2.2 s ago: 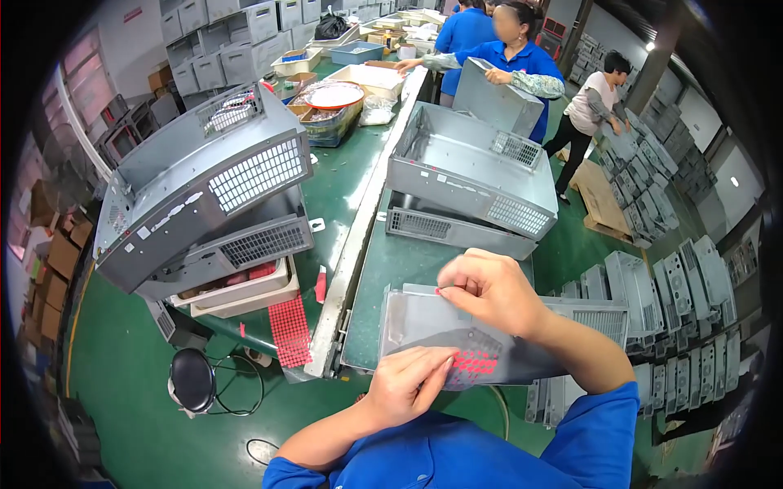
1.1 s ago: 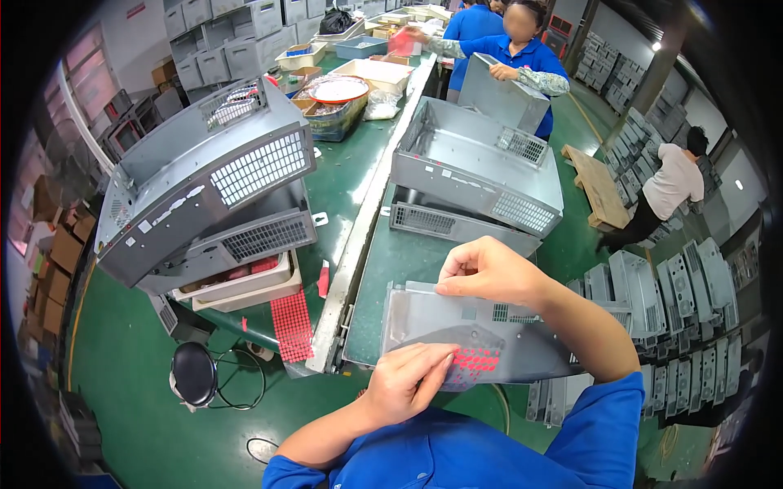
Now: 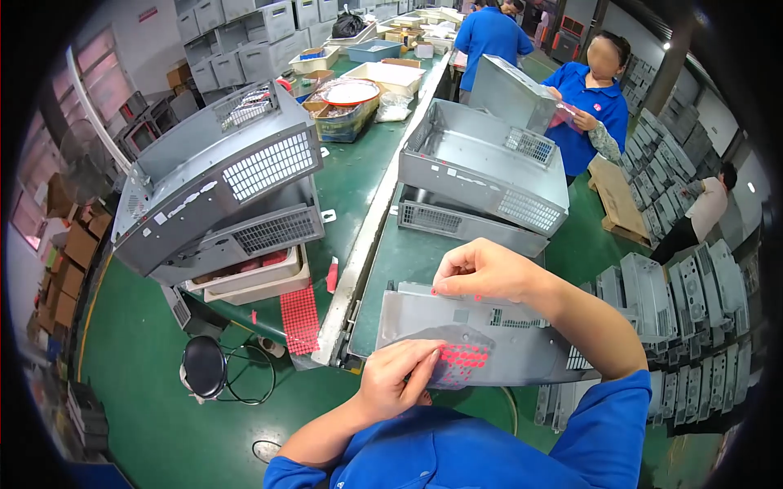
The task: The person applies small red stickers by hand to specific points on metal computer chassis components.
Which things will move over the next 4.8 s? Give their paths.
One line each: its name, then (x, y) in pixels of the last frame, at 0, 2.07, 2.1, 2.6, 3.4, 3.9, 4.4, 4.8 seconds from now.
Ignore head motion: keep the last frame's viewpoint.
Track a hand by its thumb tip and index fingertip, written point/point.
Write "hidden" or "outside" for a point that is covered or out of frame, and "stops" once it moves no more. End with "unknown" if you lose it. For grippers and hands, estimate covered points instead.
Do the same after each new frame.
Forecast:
gray metal chassis: (495, 336) (485, 356) (487, 349) (476, 331) (484, 329) (495, 328) (491, 303) (491, 303)
clear sheet of red dot stickers: (461, 358) (331, 398) (334, 400) (411, 420) (450, 394) (520, 374) (544, 307) (541, 320)
left hand: (433, 356)/(441, 343) (310, 386)/(316, 381) (314, 389)/(320, 384) (391, 413)/(396, 408) (435, 386)/(437, 383) (503, 340)/(510, 338) (541, 279)/(545, 275) (541, 295)/(543, 288)
right hand: (439, 291)/(438, 293) (549, 302)/(547, 294) (546, 288)/(543, 282) (497, 253)/(497, 255) (479, 397)/(496, 398) (507, 303)/(520, 306) (565, 289)/(566, 270) (556, 304)/(561, 292)

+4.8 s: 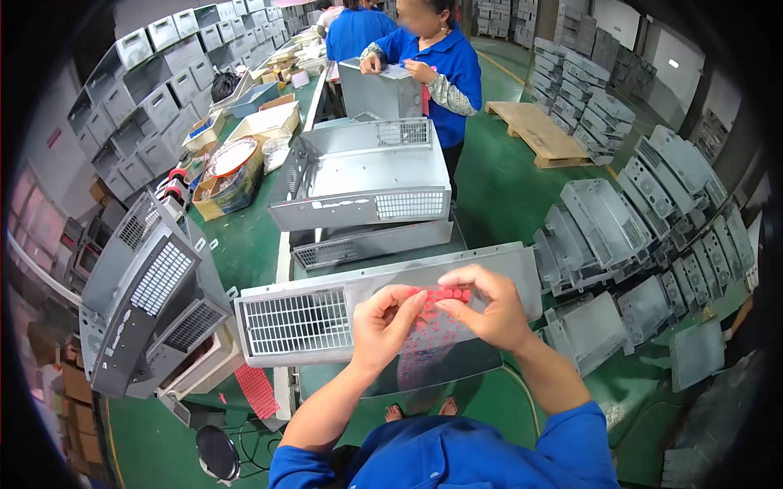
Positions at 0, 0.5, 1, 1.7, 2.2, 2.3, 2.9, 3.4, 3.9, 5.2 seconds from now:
clear sheet of red dot stickers: (431, 328) (429, 341) (431, 337) (426, 342) (423, 360) (425, 362) (431, 347) stops
small red dot sticker: hidden hidden hidden hidden (436, 313) (438, 314) (503, 271) (498, 270) stops
left hand: (420, 302)/(423, 293) (426, 318)/(426, 309) (428, 319)/(428, 312) (427, 316)/(425, 312) (425, 322)/(423, 319) (425, 323)/(423, 320) (422, 335)/(418, 332) (418, 333)/(414, 332) stops
right hand: (442, 305)/(442, 290) (448, 316)/(445, 304) (454, 311)/(448, 303) (451, 307)/(451, 301) (450, 328)/(446, 315) (454, 328)/(452, 317) (512, 272)/(511, 269) (506, 271)/(507, 268) stops

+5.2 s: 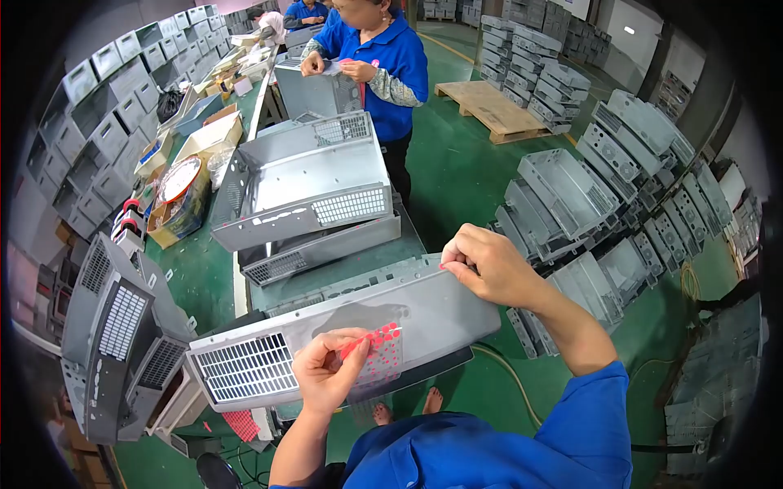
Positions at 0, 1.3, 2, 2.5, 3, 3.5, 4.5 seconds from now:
right hand: (451, 268)/(456, 264) (450, 263)/(454, 259) (448, 259)/(448, 260) (449, 265)/(448, 264) (447, 263)/(449, 263) (443, 262)/(446, 261) (383, 309)/(372, 304)

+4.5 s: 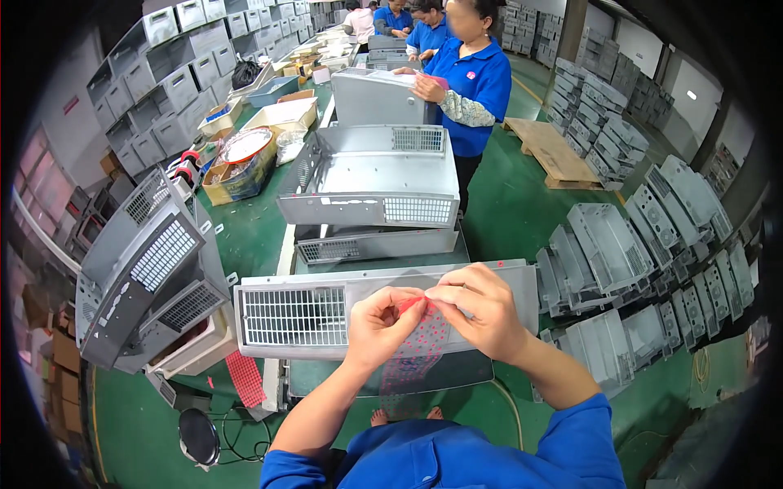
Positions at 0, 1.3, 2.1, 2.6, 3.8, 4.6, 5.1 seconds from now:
small red dot sticker: (426, 296) (468, 277) stops
left hand: (419, 306)/(421, 300) (420, 321)/(426, 316) (419, 324)/(425, 319) (419, 324)/(423, 321) (418, 318)/(424, 312) stops
right hand: (441, 303)/(436, 294) (482, 275)/(481, 272) (476, 283)/(476, 279) (476, 283)/(477, 279) (477, 277)/(473, 272) (472, 275)/(471, 275) (471, 273)/(470, 275)

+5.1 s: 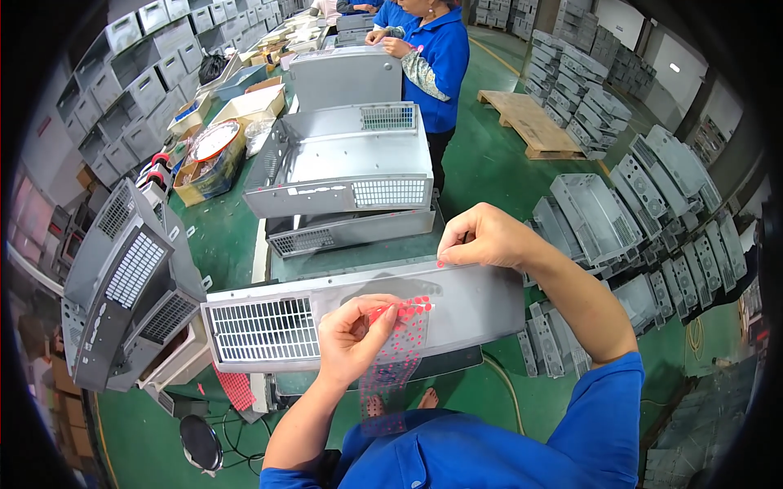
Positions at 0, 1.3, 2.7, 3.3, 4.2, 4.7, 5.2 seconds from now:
gray metal chassis: (365, 319) (365, 319) (365, 296) (365, 294) (364, 274) (343, 270) (318, 283)
clear sheet of red dot stickers: (396, 350) (398, 340) (366, 327) (367, 327) (368, 310) (372, 297) hidden
small red dot sticker: (440, 264) (440, 263) (435, 240) (436, 236) (428, 214) (412, 229) (412, 229)
left hand: (391, 313)/(395, 306) (387, 308)/(391, 302) (342, 284)/(342, 279) (338, 283)/(339, 275) (335, 255)/(337, 250) (353, 241)/(349, 241) (418, 236)/(409, 239)
right hand: (447, 259)/(448, 261) (447, 263)/(448, 259) (432, 237)/(436, 236) (435, 238)/(438, 234) (422, 210)/(424, 213) (473, 281)/(469, 275) (307, 420)/(303, 409)

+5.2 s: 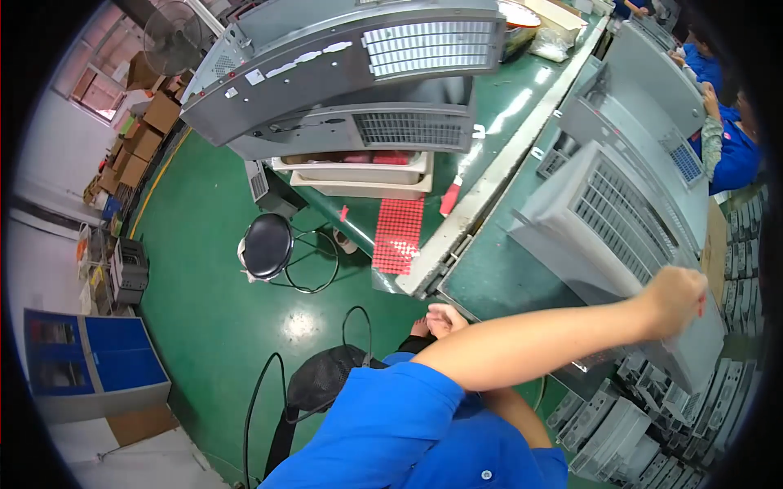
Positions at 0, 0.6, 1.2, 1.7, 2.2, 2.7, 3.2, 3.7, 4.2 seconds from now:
gray metal chassis: (618, 257) (608, 251) (602, 254) (601, 255) (614, 246) (624, 280) (584, 294) (643, 342) (663, 336)
clear sheet of red dot stickers: hidden hidden hidden hidden hidden (647, 341) (562, 335) (476, 264) (537, 375)
thin metal hand tool: (394, 268) (394, 268) (388, 258) (389, 255) (401, 253) hidden hidden hidden hidden
left hand: (696, 306)/(691, 302) (688, 334)/(688, 330) (694, 345)/(694, 340) (692, 345)/(696, 338) (687, 327)/(685, 325) (659, 320)/(664, 313) (528, 219)/(528, 215) (479, 190)/(481, 191) (533, 353)/(551, 351)
right hand: (428, 323)/(429, 309) (401, 268)/(424, 245) (407, 261)/(416, 240) (404, 262)/(405, 250) (410, 261)/(408, 259) (647, 394)/(652, 387) (681, 309)/(663, 306) unknown

